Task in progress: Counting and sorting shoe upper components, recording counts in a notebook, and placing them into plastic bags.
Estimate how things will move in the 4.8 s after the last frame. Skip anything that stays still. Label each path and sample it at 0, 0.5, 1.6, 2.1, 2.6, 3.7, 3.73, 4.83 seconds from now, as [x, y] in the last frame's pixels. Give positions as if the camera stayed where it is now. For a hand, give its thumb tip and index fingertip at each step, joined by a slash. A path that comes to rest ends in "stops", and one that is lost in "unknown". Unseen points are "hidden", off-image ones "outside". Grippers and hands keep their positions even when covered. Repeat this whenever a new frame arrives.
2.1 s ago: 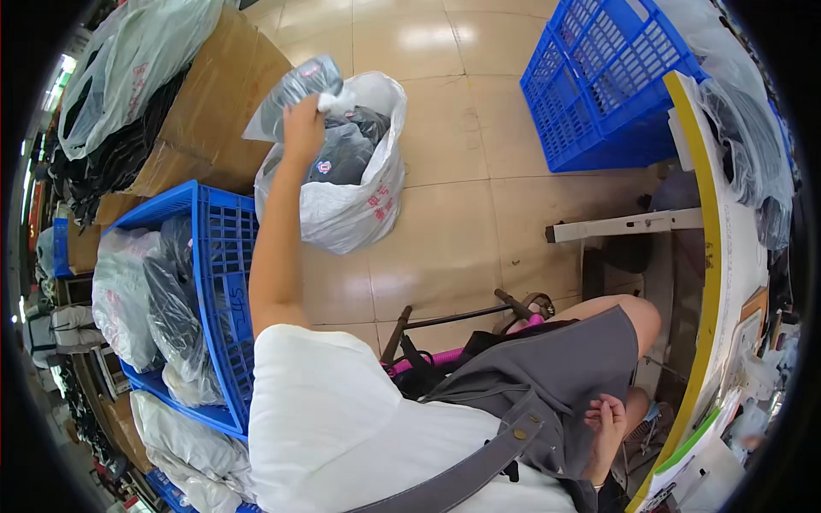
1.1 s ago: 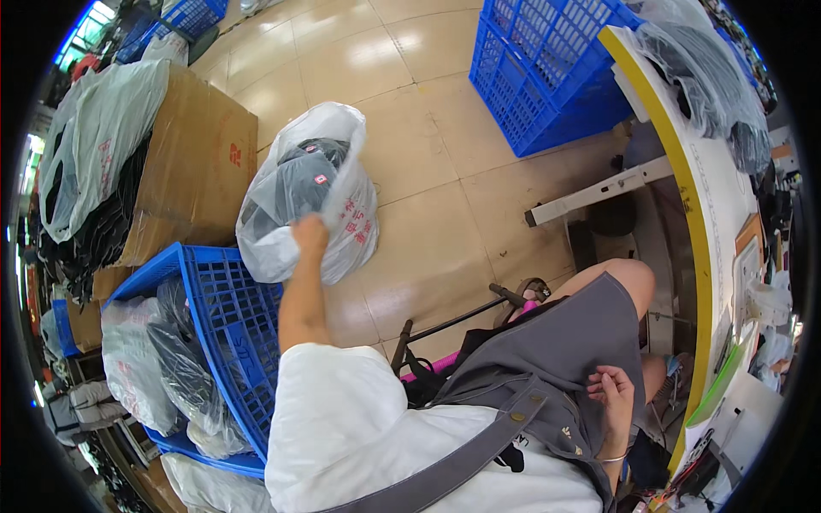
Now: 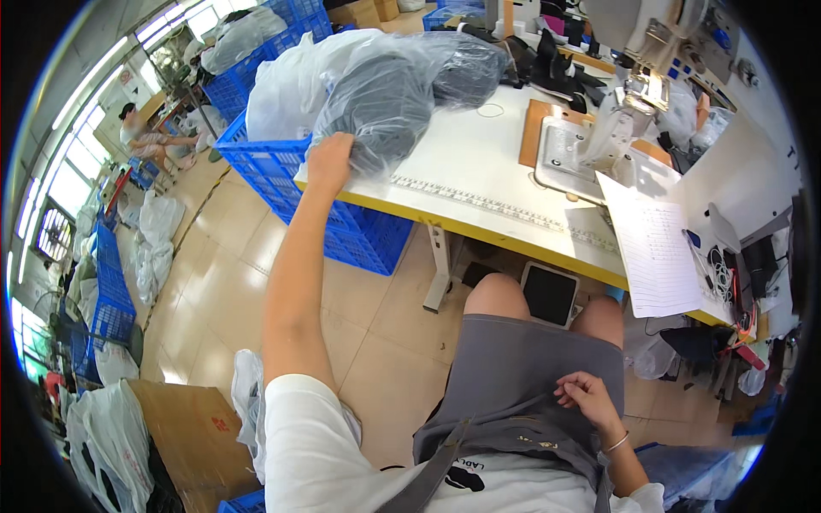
clear plastic bag with sticker: [375, 109] [356, 190] [510, 376] [530, 351] [552, 362] [528, 328] stops
stack of black shoe uppers: [377, 109] [357, 194] [502, 374] [523, 350] [544, 350] [529, 325] stops
clear pen with black grip: hidden hidden hidden hidden [714, 281] [702, 251] stops
left hand: [343, 157]/[350, 137] [276, 122]/[291, 100] [531, 460]/[552, 443] [538, 407]/[548, 398] [566, 395]/[586, 385] [643, 318]/[655, 291] [643, 318]/[656, 291] [649, 310]/[657, 297]
right hand: [567, 385]/[560, 383] [519, 353]/[502, 344] [448, 337]/[441, 300] [554, 438]/[544, 423] [714, 287]/[721, 269] [673, 232]/[669, 255] [672, 233]/[670, 257] [669, 242]/[676, 264]

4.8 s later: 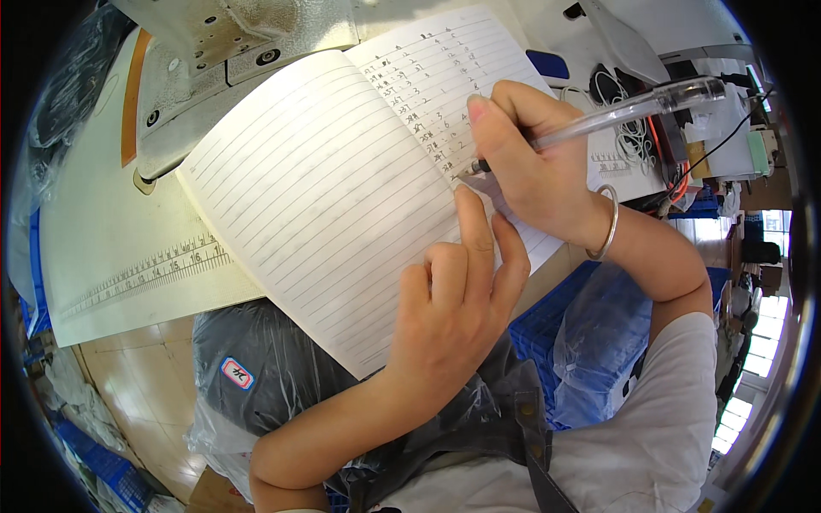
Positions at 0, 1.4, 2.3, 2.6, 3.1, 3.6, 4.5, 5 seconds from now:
clear plastic bag with sticker: [276, 372] [276, 372] [276, 372] [343, 377] [341, 368] [327, 373] [325, 421] [421, 450]
stack of black shoe uppers: [276, 366] [276, 366] [276, 366] [329, 369] [318, 370] [302, 373] [306, 411] [398, 460]
clear pen with black grip: [593, 123] [596, 108] [572, 92] [555, 92] stops
right hand: [470, 113]/[509, 155] [483, 97]/[517, 146] [582, 129]/[598, 109] [540, 417]/[518, 413] [429, 421]/[410, 399] [408, 380]/[383, 369] [385, 431]/[313, 385] [513, 508]/[455, 497]

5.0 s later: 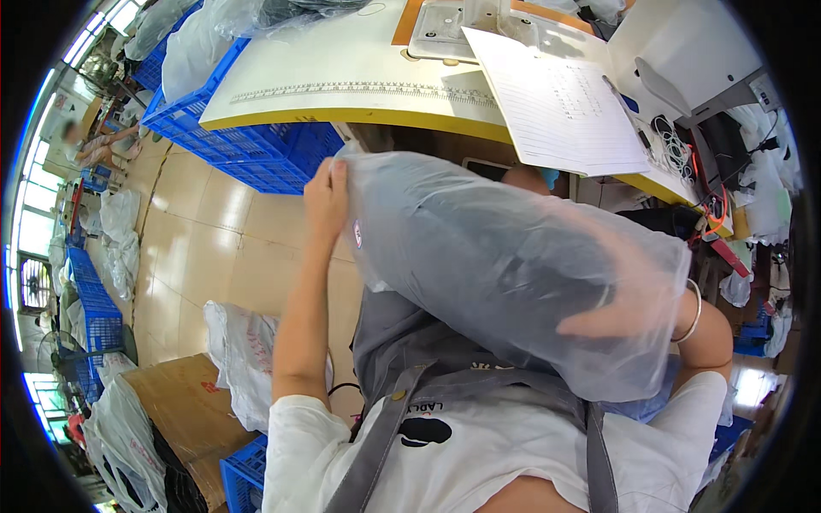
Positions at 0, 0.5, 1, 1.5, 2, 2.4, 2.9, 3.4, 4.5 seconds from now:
clear plastic bag with sticker: [507, 269] [511, 277] [474, 265] [487, 284] [448, 239] [425, 244] [453, 278] [494, 330] [494, 330]
stack of black shoe uppers: [488, 267] [524, 277] [483, 271] [490, 284] [516, 275] [606, 295] [460, 276] [477, 261] [481, 259]
left hand: [332, 164]/[339, 168] [358, 186]/[360, 193] [349, 180]/[356, 173] [356, 234]/[395, 225] [298, 164]/[296, 155] [364, 168]/[351, 139] [354, 165]/[367, 144] [387, 241]/[396, 242] [432, 284]/[431, 251]
right hand: [571, 329]/[553, 207] [593, 345]/[582, 217] [557, 326]/[527, 266] [557, 340]/[574, 273] [575, 354]/[602, 290] [670, 378]/[701, 314] [627, 290]/[628, 237] [544, 269]/[546, 247] [556, 349]/[570, 264]

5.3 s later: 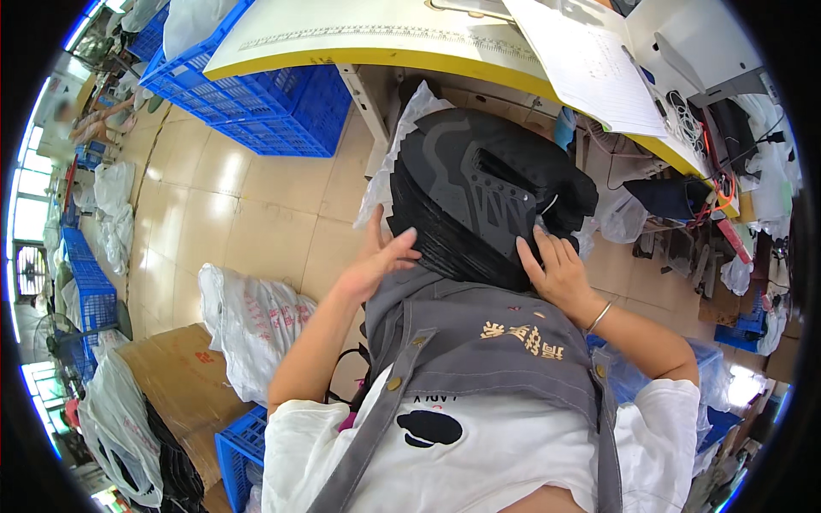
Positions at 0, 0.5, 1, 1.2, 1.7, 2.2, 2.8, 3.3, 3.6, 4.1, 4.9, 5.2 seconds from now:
clear plastic bag with sticker: [395, 147] [395, 147] [395, 147] [395, 147] [395, 147] [395, 147] [494, 169] [544, 168] [577, 157] stops
stack of black shoe uppers: [485, 195] [480, 186] [471, 195] [459, 199] [509, 200] [440, 192] [407, 212] [455, 205] [485, 201] [488, 196] [448, 196] [453, 165]
tied bundle of black shoe uppers: hidden hidden hidden hidden hidden hidden hidden hidden [536, 220] [544, 223] [551, 162] [551, 162]
left hand: [412, 237]/[382, 208] [445, 184]/[387, 141] [433, 180]/[390, 150] [404, 178]/[406, 161] [458, 166]/[431, 133] [421, 184]/[425, 172] [330, 142]/[383, 139] unknown
right hand: [535, 266]/[524, 241] [443, 276]/[453, 231] [516, 157]/[504, 165] [500, 175]/[506, 154] [532, 203]/[562, 154] [478, 234]/[491, 164] [489, 185]/[472, 152] [533, 173]/[541, 157] [570, 202]/[573, 178] [583, 214]/[580, 204] [501, 192]/[486, 154] [497, 148]/[461, 126]

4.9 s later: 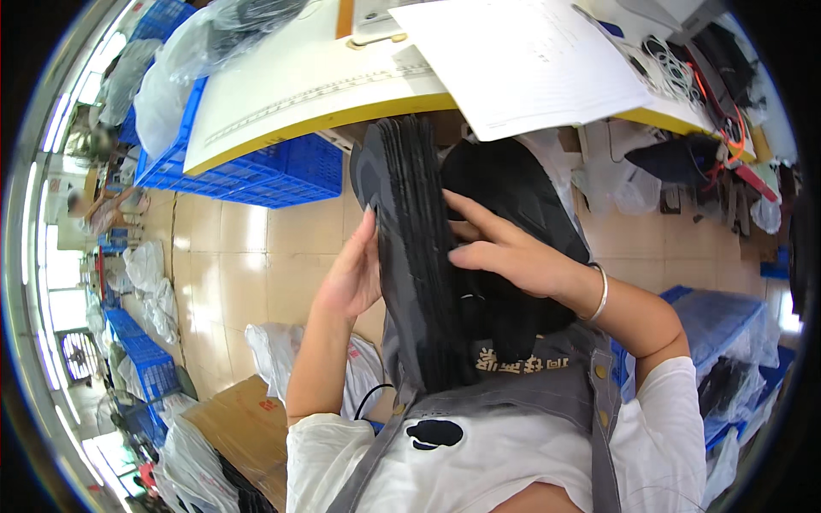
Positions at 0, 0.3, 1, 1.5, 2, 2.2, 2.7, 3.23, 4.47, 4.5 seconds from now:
stack of black shoe uppers: [413, 256] [405, 229] [408, 261] [406, 254] [391, 257] [383, 263] [382, 261] [376, 262] [348, 290] [347, 291]
left hand: [366, 212]/[411, 206] [341, 211]/[378, 191] [385, 301]/[398, 260] [354, 303]/[378, 252] [303, 288]/[341, 237] [315, 283]/[343, 238] [323, 282]/[346, 238] [314, 289]/[343, 240] [312, 271]/[345, 260] [315, 270]/[345, 261]
right hand: [454, 251]/[445, 196] [432, 211]/[403, 185] [499, 281]/[472, 239] [495, 259]/[479, 242] [470, 301]/[443, 246] [459, 301]/[436, 256] [454, 289]/[439, 255] [463, 256]/[432, 224] [484, 224]/[473, 164] [494, 216]/[485, 155]

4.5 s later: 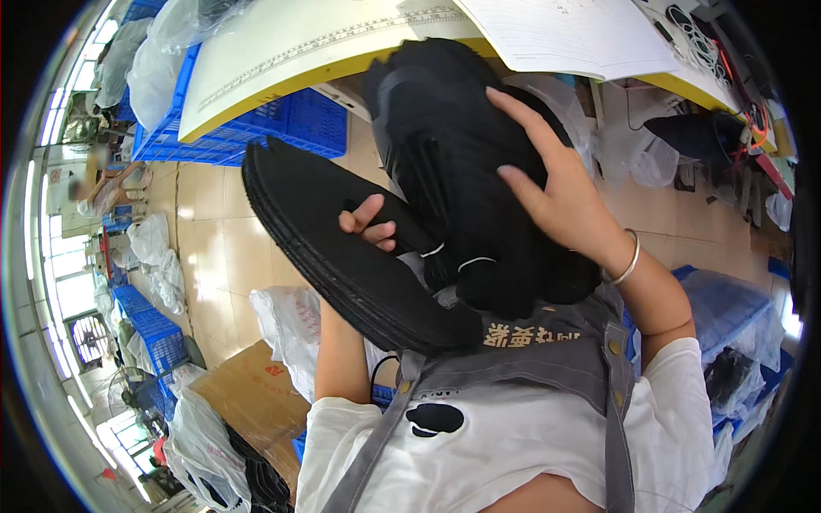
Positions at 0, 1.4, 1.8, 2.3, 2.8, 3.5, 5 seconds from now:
stack of black shoe uppers: [346, 253] [397, 208] [412, 197] [414, 196] [418, 198] [423, 196] [425, 191]
tied bundle of black shoe uppers: [459, 173] [546, 188] stops
clear pen with black grip: [649, 21] [649, 21] [649, 21] [649, 21] [649, 21] outside outside
left hand: [313, 230]/[345, 219] [328, 220]/[392, 181] [385, 221]/[418, 197] [382, 211]/[417, 190] [374, 216]/[406, 183] [368, 216]/[400, 181] [351, 213]/[382, 178]
right hand: [510, 174]/[502, 105] [484, 251]/[465, 214] [520, 212]/[508, 207] [548, 187]/[538, 181] [669, 10]/outside [646, 21]/[656, 22] outside/[621, 9]

